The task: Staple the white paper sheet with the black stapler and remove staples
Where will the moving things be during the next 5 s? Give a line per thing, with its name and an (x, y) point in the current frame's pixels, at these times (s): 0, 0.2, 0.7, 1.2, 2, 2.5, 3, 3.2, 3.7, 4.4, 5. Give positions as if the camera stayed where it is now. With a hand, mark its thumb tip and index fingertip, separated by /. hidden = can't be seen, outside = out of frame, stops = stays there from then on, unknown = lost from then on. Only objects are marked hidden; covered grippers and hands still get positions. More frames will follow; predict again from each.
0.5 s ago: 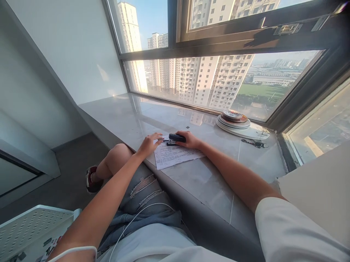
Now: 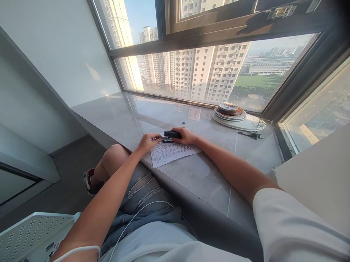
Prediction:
black stapler: (172, 136) (172, 136) (172, 136) (173, 136) (178, 139) (155, 144) (155, 144) (155, 144) (155, 144) (185, 125) (200, 124)
white paper sheet with writing: (173, 151) (173, 151) (173, 151) (173, 151) (184, 146) (190, 145) (159, 151) (160, 151) (174, 146) (175, 143) (173, 142)
left hand: (161, 139)/(162, 136) (162, 138)/(162, 136) (161, 140)/(162, 137) (159, 142)/(159, 137) (151, 135)/(152, 133) (148, 133)/(152, 134) (134, 133)/(135, 131) (139, 132)/(142, 131) (155, 136)/(158, 133) stops
right hand: (172, 140)/(171, 135) (173, 140)/(171, 135) (173, 140)/(171, 135) (172, 140)/(172, 137) (179, 145)/(177, 141) (182, 131)/(180, 125) (153, 135)/(150, 128) (156, 134)/(154, 125) (172, 130)/(172, 127) (183, 129)/(182, 122) (202, 126)/(198, 121)

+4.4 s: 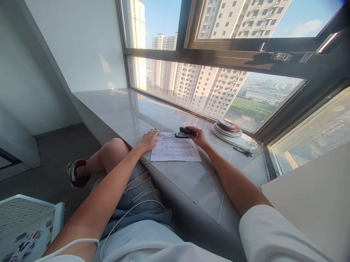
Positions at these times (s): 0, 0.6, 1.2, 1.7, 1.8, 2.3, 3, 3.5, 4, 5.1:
black stapler: (187, 132) (200, 134) (195, 137) (192, 135) (194, 136) stops
right hand: (186, 135)/(185, 129) (202, 136)/(199, 131) (197, 130)/(196, 135) (191, 130)/(194, 138) (192, 130)/(195, 138) (192, 128)/(193, 139) (189, 130)/(193, 140) stops

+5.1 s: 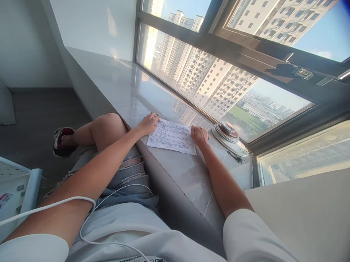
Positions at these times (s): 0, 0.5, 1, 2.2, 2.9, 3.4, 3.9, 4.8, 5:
black stapler: (194, 132) (199, 134) (201, 134) (187, 122) (172, 130) (171, 129) (173, 129) (177, 125) (173, 129)
left hand: (156, 124)/(160, 123) (156, 125)/(160, 122) (156, 124)/(160, 122) (157, 125)/(161, 125) (161, 126)/(164, 123) (164, 131)/(165, 124) (164, 119)/(165, 123) (151, 115)/(153, 110) (154, 108)/(155, 106)
right hand: (193, 126)/(194, 136) (191, 129)/(190, 136) (188, 130)/(188, 132) (186, 122)/(188, 119) (183, 126)/(178, 123) (181, 129)/(176, 127) (172, 130)/(172, 126) (175, 128)/(176, 123) (172, 131)/(173, 125)

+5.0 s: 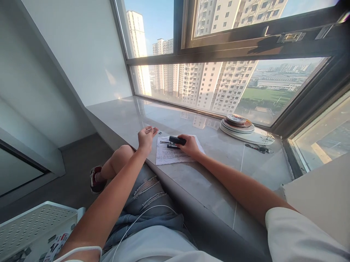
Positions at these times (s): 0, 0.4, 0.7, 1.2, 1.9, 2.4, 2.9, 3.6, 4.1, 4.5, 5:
small strip of staples: (160, 132) (160, 132) (160, 132) (160, 132) (160, 132) (160, 132) (160, 135) (160, 138) (163, 139) (162, 138) (164, 141)
small strip of staples: (154, 130) (165, 131) (170, 137) (179, 130) (197, 132) stops
left hand: (154, 130)/(154, 128) (170, 130)/(167, 130) (175, 140)/(172, 136) (130, 141)/(129, 144) (154, 155)/(160, 161) (159, 133)/(160, 131) (157, 136)/(160, 134) (164, 138)/(163, 138) (165, 140)/(166, 139) (163, 138)/(166, 137) (164, 141)/(168, 141)
right hand: (176, 144)/(176, 138) (171, 144)/(169, 139) (172, 141)/(173, 138) (181, 132)/(180, 130) (200, 133)/(197, 132) (199, 133)/(193, 131) (178, 142)/(176, 140) (176, 145)/(176, 143) stops

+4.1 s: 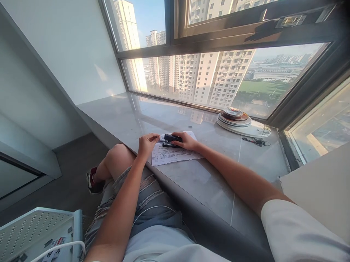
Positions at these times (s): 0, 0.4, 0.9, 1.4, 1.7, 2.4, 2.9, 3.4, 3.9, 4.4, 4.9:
black stapler: (173, 140) (173, 140) (174, 141) (174, 140) (174, 140) (174, 140) (174, 140) (175, 140) (175, 140) (150, 148) (150, 148)
white paper sheet with writing: (175, 151) (175, 151) (175, 151) (175, 151) (175, 151) (175, 151) (175, 151) (175, 151) (175, 151) (175, 151) (151, 154)
left hand: (160, 138)/(161, 136) (157, 135)/(161, 134) (159, 139)/(163, 138) (159, 140)/(165, 140) (157, 141)/(165, 140) (161, 141)/(164, 140) (161, 141)/(164, 140) (155, 145)/(157, 138) (161, 140)/(162, 135) (148, 140)/(150, 138) (126, 139)/(127, 136)
right hand: (172, 143)/(171, 140) (172, 142)/(171, 140) (172, 142)/(172, 141) (172, 142)/(172, 141) (172, 142)/(172, 140) (172, 143)/(171, 140) (172, 142)/(171, 140) (173, 142)/(172, 141) (173, 142)/(173, 141) (187, 129)/(188, 128) (160, 136)/(159, 130)

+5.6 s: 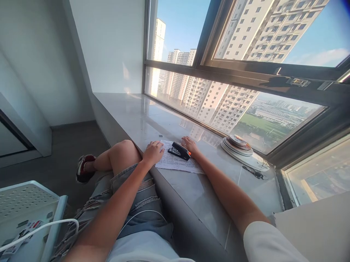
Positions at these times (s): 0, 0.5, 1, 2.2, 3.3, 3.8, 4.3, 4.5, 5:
black stapler: (179, 151) (179, 149) (204, 140) (198, 142) (195, 143) (198, 145) (204, 139) (199, 137) (181, 149)
white paper sheet with writing: (178, 158) (179, 158) (177, 155) (174, 151) (173, 151) (173, 151) (174, 153) (175, 154) (175, 157)
left hand: (163, 148)/(164, 145) (164, 151)/(165, 145) (162, 150)/(165, 141) (157, 146)/(160, 137) (156, 145)/(158, 137) (156, 146)/(158, 138) (157, 146)/(160, 142) (158, 149)/(162, 147) (158, 144)/(164, 142)
right hand: (181, 142)/(179, 139) (178, 153)/(176, 148) (204, 140)/(203, 136) (200, 144)/(195, 139) (193, 138)/(191, 142) (187, 144)/(186, 143) (205, 139)/(206, 137) (195, 137)/(197, 136) (183, 141)/(179, 145)

